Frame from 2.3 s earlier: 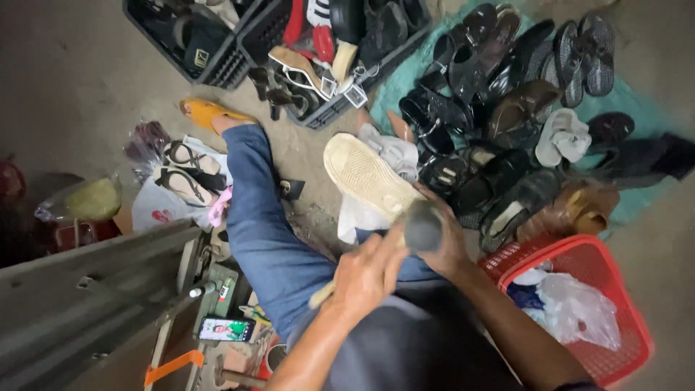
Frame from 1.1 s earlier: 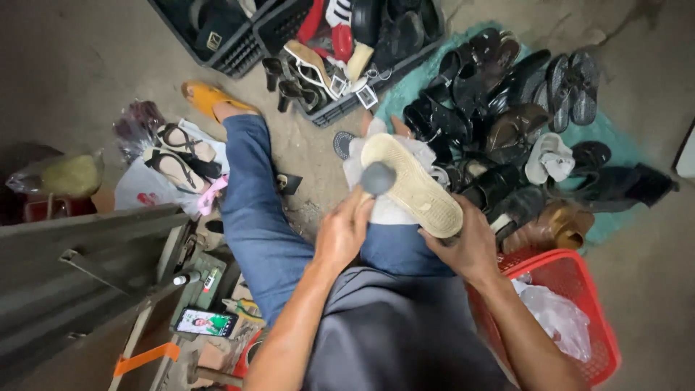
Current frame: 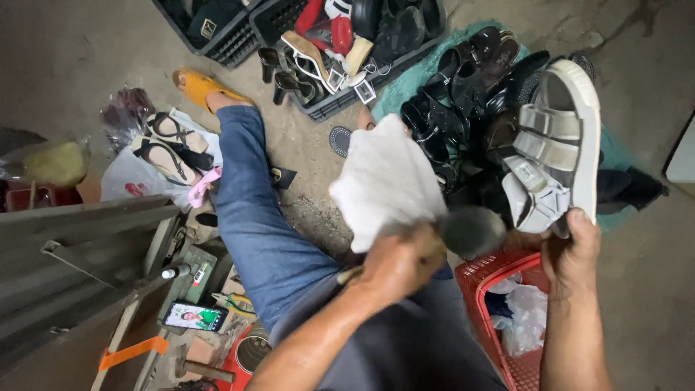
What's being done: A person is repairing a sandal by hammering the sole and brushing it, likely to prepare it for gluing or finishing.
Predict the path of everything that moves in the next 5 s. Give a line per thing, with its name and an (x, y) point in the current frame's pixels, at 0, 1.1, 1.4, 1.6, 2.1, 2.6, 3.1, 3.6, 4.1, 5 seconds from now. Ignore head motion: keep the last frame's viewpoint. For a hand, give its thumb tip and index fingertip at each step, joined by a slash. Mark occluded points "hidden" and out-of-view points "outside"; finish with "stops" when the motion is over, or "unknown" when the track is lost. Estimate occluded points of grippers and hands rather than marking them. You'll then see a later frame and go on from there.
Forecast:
rubber mallet with wooden handle: (456, 237) (326, 191) (374, 193) (356, 169) (339, 154) (323, 155) (360, 180) (369, 202) (404, 222) (408, 224)
white strapped sandal: (556, 150) (412, 176) (403, 172) (401, 186) (400, 187) (400, 191) (401, 180) (355, 171) (368, 176) (367, 173)
white cloth towel: (388, 182) (392, 215) stops
left hand: (436, 247)/(434, 240) (324, 213)/(331, 220) (359, 210)/(358, 185) (350, 194)/(349, 197) (334, 171)/(340, 184) (322, 175)/(333, 185) (351, 201)/(354, 188) (361, 218)/(359, 210) (395, 239)/(392, 215) (391, 236)/(393, 213)
right hand: (572, 213)/(564, 187) (433, 212)/(428, 188) (416, 212)/(415, 187) (417, 211)/(415, 187) (421, 213)/(417, 187) (423, 220)/(416, 191) (416, 218)/(425, 183) (383, 201)/(390, 170) (386, 204)/(394, 169) (400, 195)/(398, 172)

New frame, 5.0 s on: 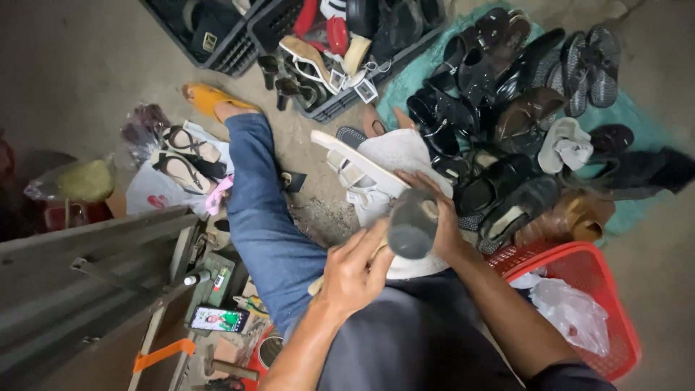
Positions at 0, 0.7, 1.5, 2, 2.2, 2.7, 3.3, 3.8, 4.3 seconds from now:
rubber mallet with wooden handle: (406, 230) (355, 204) (340, 178) (329, 165) (305, 159) (299, 162) (330, 171) (338, 178) (335, 185)
white strapped sandal: (367, 177) (400, 187) (408, 202) (405, 203) (402, 200) (412, 192) (422, 196) (434, 200) (433, 203)
left hand: (389, 244)/(391, 220) (347, 222)/(352, 213) (339, 201)/(344, 218) (326, 181)/(333, 172) (306, 177)/(318, 167) (306, 175)/(325, 174) (315, 178)/(334, 175) (329, 192)/(344, 186) (343, 206)/(348, 214)
right hand: (401, 198)/(399, 174) (422, 209)/(434, 181) (441, 228)/(440, 203) (439, 227)/(435, 204) (444, 226)/(440, 202) (456, 221)/(454, 194) (462, 217)/(462, 188) (465, 229)/(456, 217) (463, 229)/(449, 240)

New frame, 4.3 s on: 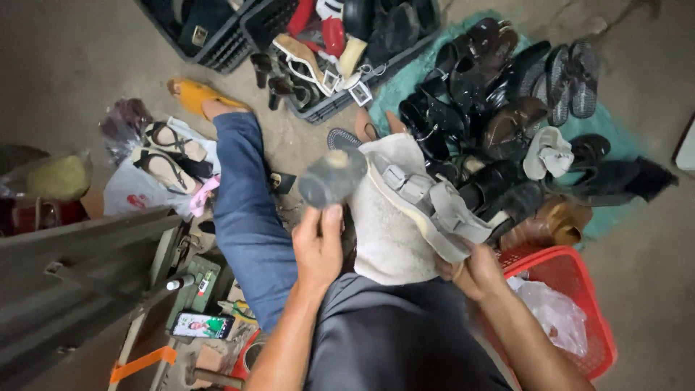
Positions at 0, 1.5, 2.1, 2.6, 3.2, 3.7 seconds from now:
rubber mallet with wooden handle: (331, 185) (378, 201) (377, 201) (386, 213) (381, 219) (367, 210)
white strapped sandal: (426, 204) (410, 185) (404, 176) (395, 160) (409, 158) (433, 154)
left hand: (340, 206)/(344, 214) (373, 223)/(365, 200) (370, 222)/(365, 209) (369, 239)/(370, 224) (379, 241)/(373, 222) (361, 231)/(356, 213)
right hand: (455, 231)/(441, 241) (431, 207)/(423, 227) (423, 202)/(415, 216) (417, 183)/(409, 197) (425, 199)/(424, 220) (406, 211)/(395, 203)

